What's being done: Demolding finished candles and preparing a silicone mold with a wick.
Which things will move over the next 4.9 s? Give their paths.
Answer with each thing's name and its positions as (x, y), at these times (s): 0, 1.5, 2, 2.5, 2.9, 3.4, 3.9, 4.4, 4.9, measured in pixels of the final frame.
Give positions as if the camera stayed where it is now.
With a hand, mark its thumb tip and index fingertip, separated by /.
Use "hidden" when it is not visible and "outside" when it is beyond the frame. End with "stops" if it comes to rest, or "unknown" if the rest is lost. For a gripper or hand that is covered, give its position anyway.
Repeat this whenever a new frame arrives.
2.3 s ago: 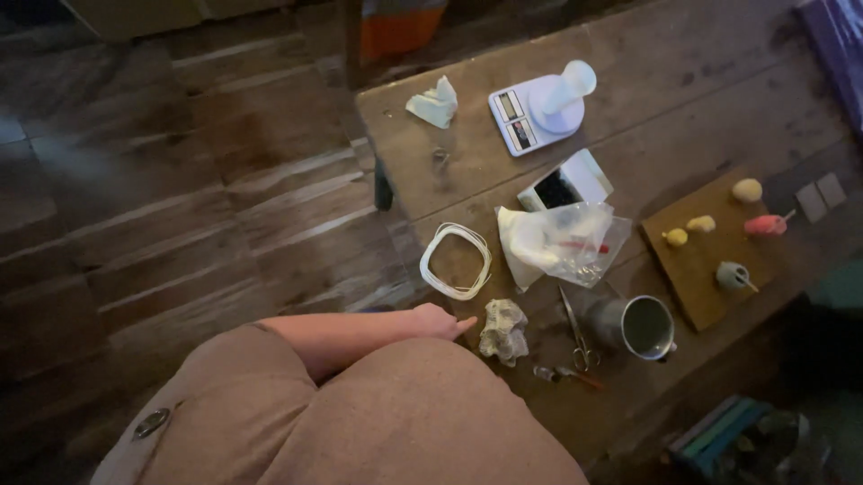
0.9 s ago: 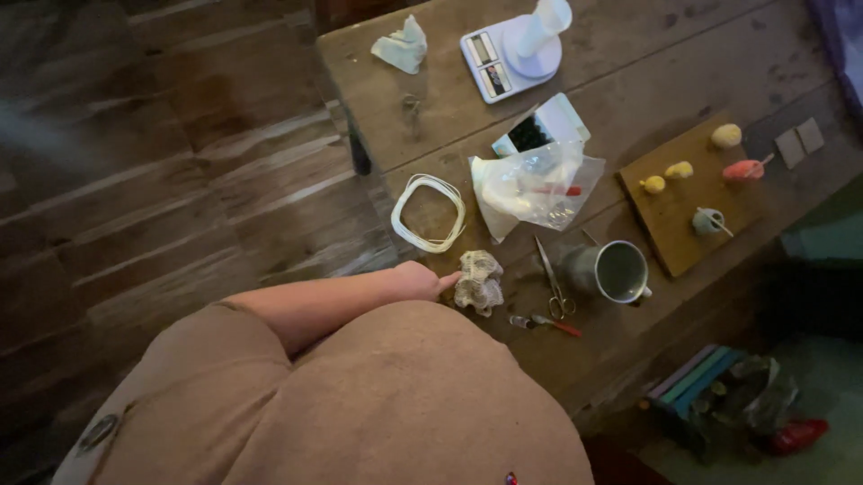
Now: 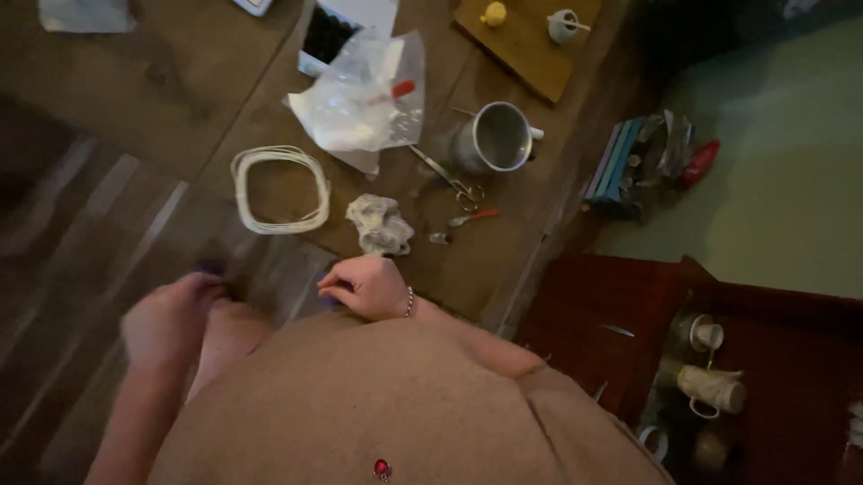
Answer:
left hand: (214, 293)/(212, 282) outside unknown
right hand: (324, 292)/(324, 284) outside outside outside outside outside outside outside outside

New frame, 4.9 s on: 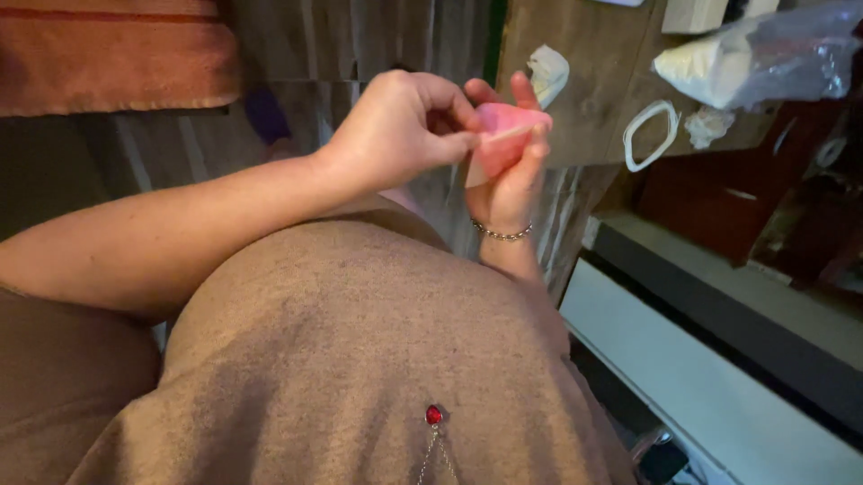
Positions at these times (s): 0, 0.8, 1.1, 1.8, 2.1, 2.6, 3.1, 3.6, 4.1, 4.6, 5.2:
pink silicone mold with tape: (504, 139) (544, 184) (606, 220) (690, 245) (662, 227) (651, 189) (665, 159) (643, 168) (635, 175) (634, 178) (640, 184)
left hand: (470, 140)/(468, 130) (562, 225)/(571, 189) (632, 258)/(640, 217) (706, 258)/(715, 239) (692, 244)/(706, 223) (690, 193)/(735, 165) (715, 172)/(701, 163) (690, 193)/(685, 184) (662, 195)/(671, 189) (681, 204)/(680, 195) (687, 208)/(689, 208)
right hand: (545, 131)/(521, 78) (582, 224)/(607, 194) (656, 260)/(676, 237) (726, 270)/(745, 257) (714, 253)/(735, 229) (682, 196)/(695, 171) (709, 179)/(733, 175) (721, 186)/(732, 185) (706, 194)/(721, 195) (688, 218)/(707, 197) (689, 213)/(706, 197)

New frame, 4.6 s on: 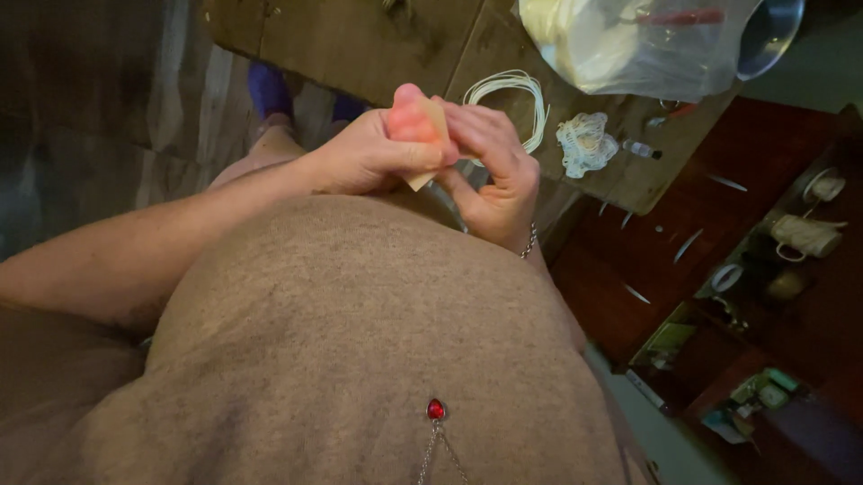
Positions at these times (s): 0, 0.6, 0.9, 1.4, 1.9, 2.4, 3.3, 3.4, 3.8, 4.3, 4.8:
pink silicone mold with tape: (418, 127) (422, 138) (420, 138) (412, 136) (390, 103) (388, 101) (406, 67) (437, 64) (512, 98) (520, 108) (517, 112)
short white wick piece: hidden hidden hidden hidden hidden (540, 118) (539, 111) (539, 110) (560, 130) stops
left hand: (435, 153)/(448, 148) (427, 148)/(443, 161) (426, 145)/(448, 157) (415, 155)/(438, 156) (399, 105)/(409, 107) (398, 109)/(408, 107) (421, 70)/(430, 78) (448, 73)/(456, 80) (505, 105)/(511, 103) (512, 120)/(521, 119) (507, 125)/(514, 119)
right hand: (425, 167)/(442, 117) (434, 164)/(444, 121) (433, 162)/(442, 121) (430, 160)/(439, 124) (517, 139)/(525, 127) (537, 125)/(541, 125) (553, 119)/(553, 113) (544, 124)/(547, 119) (563, 132)/(575, 131) stops

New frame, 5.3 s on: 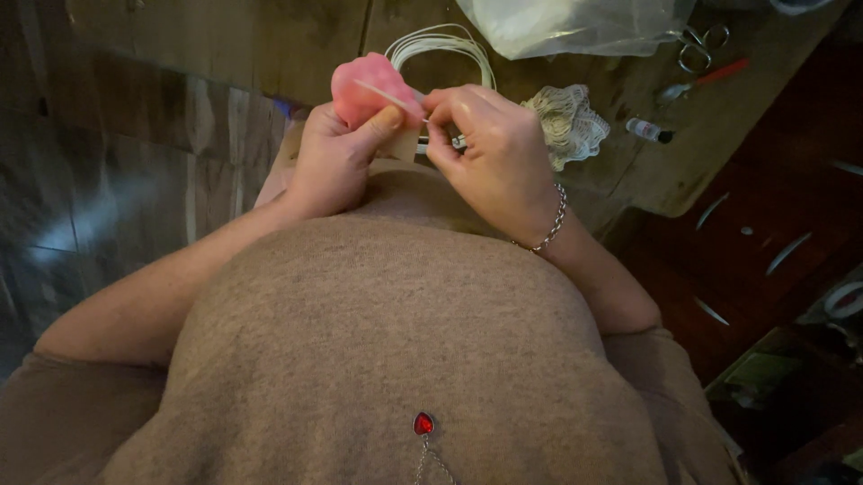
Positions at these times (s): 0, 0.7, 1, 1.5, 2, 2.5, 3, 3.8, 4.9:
short white wick piece: (426, 121) (429, 118) (431, 117) (432, 117) (428, 109) (431, 102) (426, 102) (427, 96) (423, 92)
left hand: (393, 114)/(405, 107) (404, 124)/(409, 105) (397, 118)/(399, 91) (398, 121)/(382, 75) (396, 118)/(382, 73) (385, 107)/(375, 68) (390, 109)/(377, 69) stops
right hand: (431, 126)/(440, 122) (432, 128)/(436, 114) (436, 122)/(438, 111) (438, 119)/(441, 112) (432, 114)/(440, 106) (434, 110)/(442, 93) (433, 106)/(440, 100) (438, 101)/(444, 93) (429, 98)/(435, 87)

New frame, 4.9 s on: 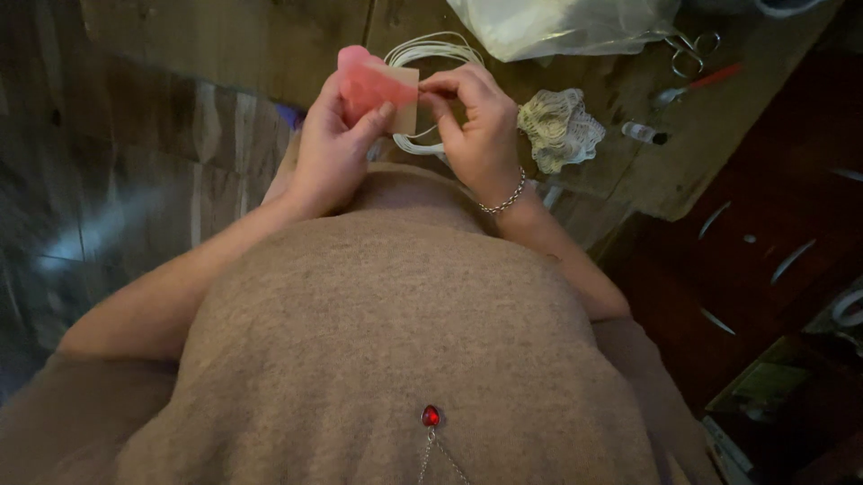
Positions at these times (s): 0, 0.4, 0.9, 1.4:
pink silicone mold with tape: (375, 86) (377, 88) (378, 89) (414, 92)
left hand: (386, 107)/(379, 76) (390, 108)/(383, 77) (391, 111)/(379, 73) (426, 142)/(408, 78)
right hand: (427, 97)/(432, 85) (430, 94)/(432, 87) (430, 98)/(431, 89) (452, 97)/(447, 68)

